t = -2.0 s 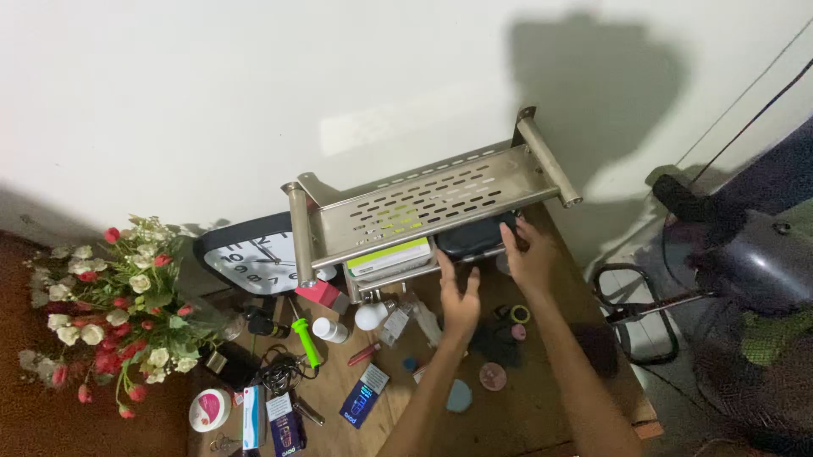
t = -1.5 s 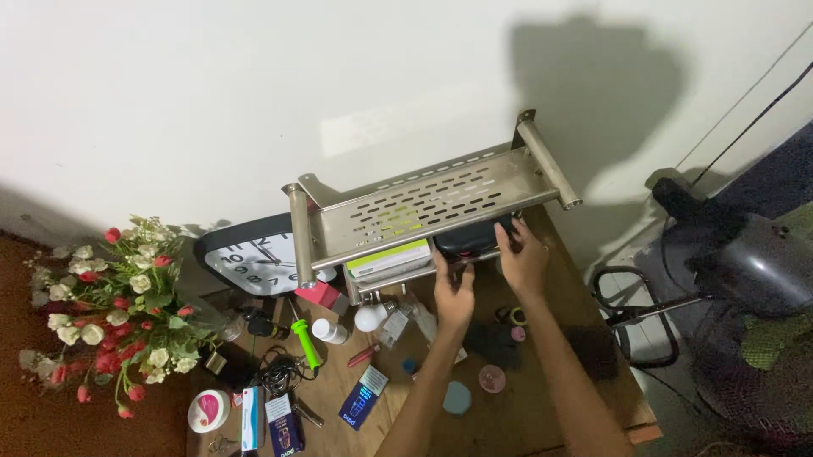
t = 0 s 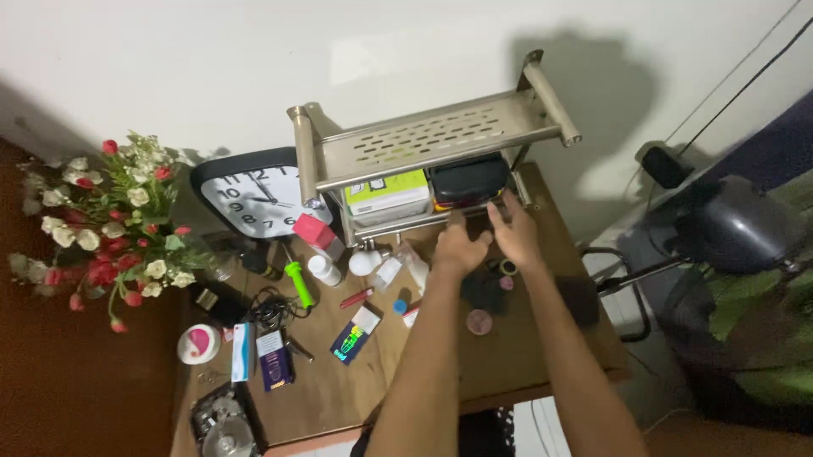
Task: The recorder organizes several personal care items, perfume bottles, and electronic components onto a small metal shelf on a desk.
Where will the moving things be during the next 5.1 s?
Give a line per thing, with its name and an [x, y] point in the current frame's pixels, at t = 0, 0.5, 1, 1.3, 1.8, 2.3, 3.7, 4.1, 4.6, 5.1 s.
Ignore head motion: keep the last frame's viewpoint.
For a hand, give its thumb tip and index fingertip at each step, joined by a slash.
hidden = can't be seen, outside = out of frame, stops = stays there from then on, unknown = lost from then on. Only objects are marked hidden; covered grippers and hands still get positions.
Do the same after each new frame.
square black perfume bottle with gold label: [220, 302] [220, 302] [220, 302] [220, 302] [220, 302] [220, 302] [211, 299] [246, 315] [333, 321] [409, 317]
left hand: [489, 235]/[463, 210] [366, 306]/[371, 294] [349, 358]/[347, 350] [364, 362]/[347, 349] [345, 366]/[307, 353] [265, 381]/[237, 380] [229, 315]/[240, 315] [257, 324]/[263, 325] [326, 305]/[337, 316] [393, 293]/[410, 305]
right hand: [490, 204]/[508, 189] [464, 280]/[458, 271] [411, 327]/[409, 316] [399, 353]/[395, 342] [367, 338]/[362, 318] [308, 343]/[300, 330] [230, 305]/[245, 288] [279, 312]/[283, 302] [358, 340]/[362, 324] [415, 315]/[412, 309]

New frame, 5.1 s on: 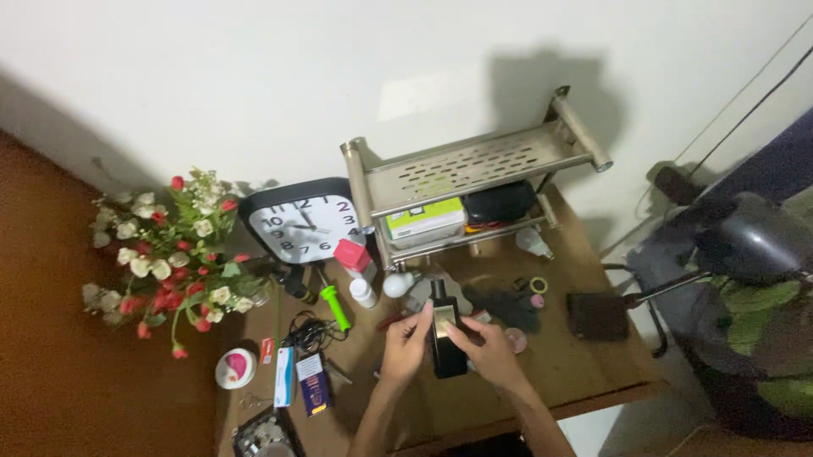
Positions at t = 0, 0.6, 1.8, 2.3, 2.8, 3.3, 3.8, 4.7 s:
square black perfume bottle with gold label: [446, 333] [444, 287] [364, 134] [364, 132] stops
left hand: [428, 309]/[444, 320] [437, 290]/[429, 268] [361, 143]/[350, 119] [360, 139]/[347, 116] [365, 155]/[345, 121] [294, 215]/[280, 198] [275, 346]/[285, 345] [293, 264]/[282, 273]
right hand: [449, 331]/[444, 325] [456, 288]/[446, 272] [371, 146]/[366, 120] [374, 157]/[375, 125] [372, 158]/[373, 125] [401, 163]/[404, 125] [368, 271]/[365, 261] [297, 279]/[300, 272]

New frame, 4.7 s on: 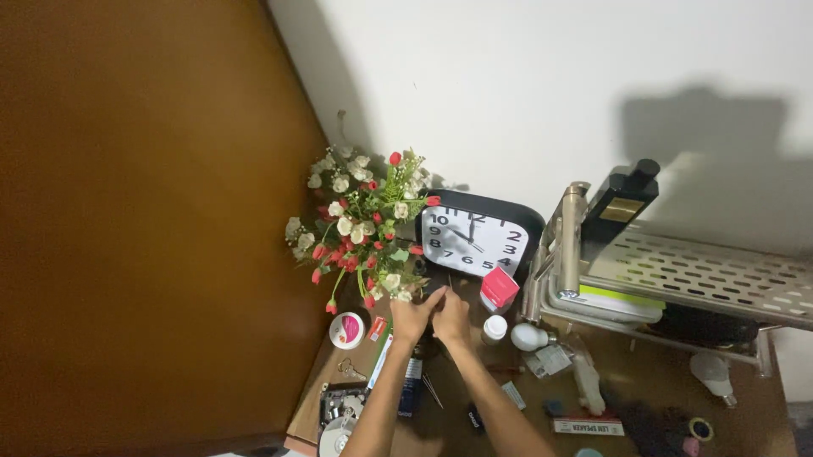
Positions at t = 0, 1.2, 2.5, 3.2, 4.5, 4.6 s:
square black perfume bottle with gold label: [617, 212] [617, 212] [596, 209] [597, 210] [611, 212] [611, 212]
cylindrical black bottle with gold band: hidden [579, 391] [636, 217] [628, 222] [638, 226] [638, 226]
left hand: [442, 289]/[427, 290] [579, 399]/[584, 367] [599, 226]/[588, 198] [594, 229]/[585, 198] [432, 350]/[430, 344] [427, 344]/[427, 339]
right hand: [433, 300]/[437, 293] [550, 411]/[573, 375] [618, 242]/[623, 205] [609, 251]/[625, 213] [503, 381]/[502, 368] [500, 368]/[499, 354]

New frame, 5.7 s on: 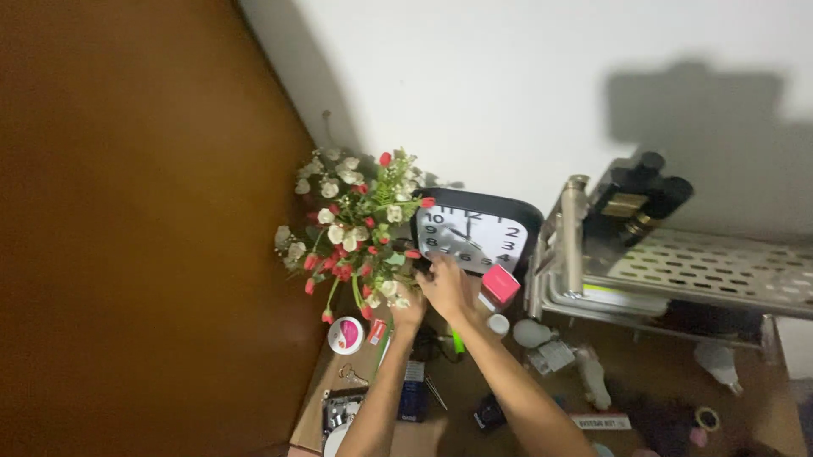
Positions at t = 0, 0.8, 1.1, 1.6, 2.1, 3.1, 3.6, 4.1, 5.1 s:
square black perfume bottle with gold label: [620, 206] [620, 206] [620, 206] [620, 206] [620, 206] [599, 202] [601, 201] [613, 210] [613, 210]
small black spray bottle: [420, 267] [455, 340] [504, 380] [629, 371] [747, 239] [662, 224] [668, 221] [669, 229] [669, 229]
left hand: [421, 283]/[407, 268] [465, 353]/[455, 335] [485, 361]/[516, 375] [606, 356]/[622, 343] [616, 218]/[584, 179] [595, 210]/[584, 184] [596, 216]/[583, 188] [595, 220]/[577, 171] [505, 354]/[484, 321]
right hand: [415, 272]/[429, 260] [457, 328]/[464, 315] [527, 368]/[508, 348] [628, 394]/[613, 346] [725, 262]/[718, 231] [645, 246]/[643, 215] [645, 243]/[646, 212] [653, 249]/[683, 184] [493, 357]/[502, 326]

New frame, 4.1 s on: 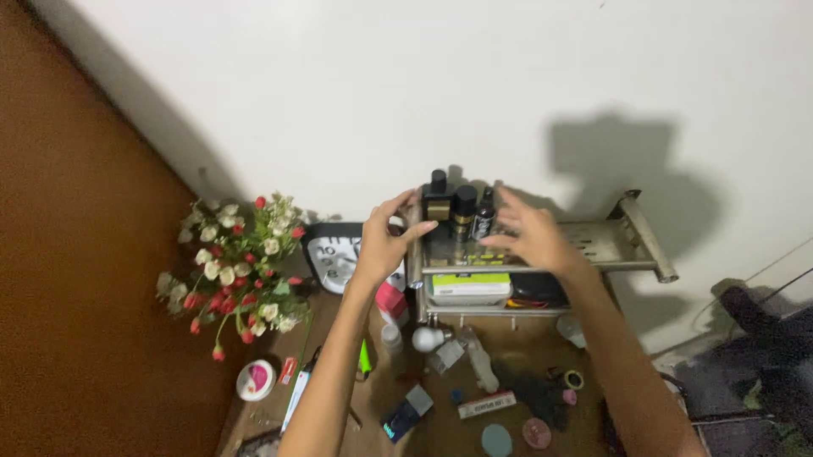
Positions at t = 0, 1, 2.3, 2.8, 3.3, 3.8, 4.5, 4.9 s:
white and teal deodorant bottle: [391, 339] [392, 345] [472, 316] [507, 286] [506, 273] [527, 287] [534, 205] [518, 220]
left hand: [432, 227]/[413, 191] [400, 358]/[379, 333] [472, 331]/[468, 286] [508, 301]/[508, 258] [507, 275]/[509, 247] [515, 321]/[523, 273] [436, 219]/[400, 178] [447, 237]/[432, 204]
right hand: [482, 242]/[497, 190] [400, 366]/[405, 337] [459, 368]/[473, 324] [498, 328]/[505, 291] [519, 313]/[508, 286] [572, 273]/[556, 248] [530, 225]/[530, 202] [511, 241]/[511, 214]

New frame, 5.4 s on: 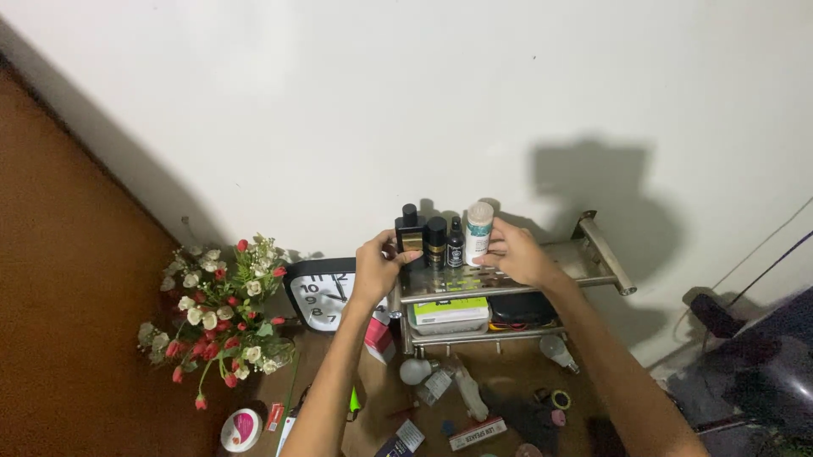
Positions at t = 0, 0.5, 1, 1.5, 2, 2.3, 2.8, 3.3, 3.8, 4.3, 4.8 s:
pink and white carton: [380, 339] [380, 339] [380, 339] [380, 339] [380, 339] [380, 339] [374, 342] [372, 341] [377, 358] [443, 390] [501, 371]
left hand: [418, 254]/[407, 235] [418, 254]/[407, 233] [418, 254]/[403, 233] [417, 256]/[399, 231] [370, 259]/[362, 246] [340, 307]/[342, 297] [354, 327]/[356, 323] [377, 349]/[367, 320] [370, 353]/[365, 320] [442, 392]/[439, 354] [494, 370]/[490, 319]
right hand: [477, 260]/[477, 229] [474, 261]/[477, 230] [473, 262]/[475, 230] [468, 268]/[474, 231] [470, 255]/[492, 209] [487, 303]/[484, 305] [376, 367]/[398, 333] [378, 354]/[391, 329] [395, 365]/[402, 338] [439, 421]/[462, 344] [497, 385]/[496, 334]

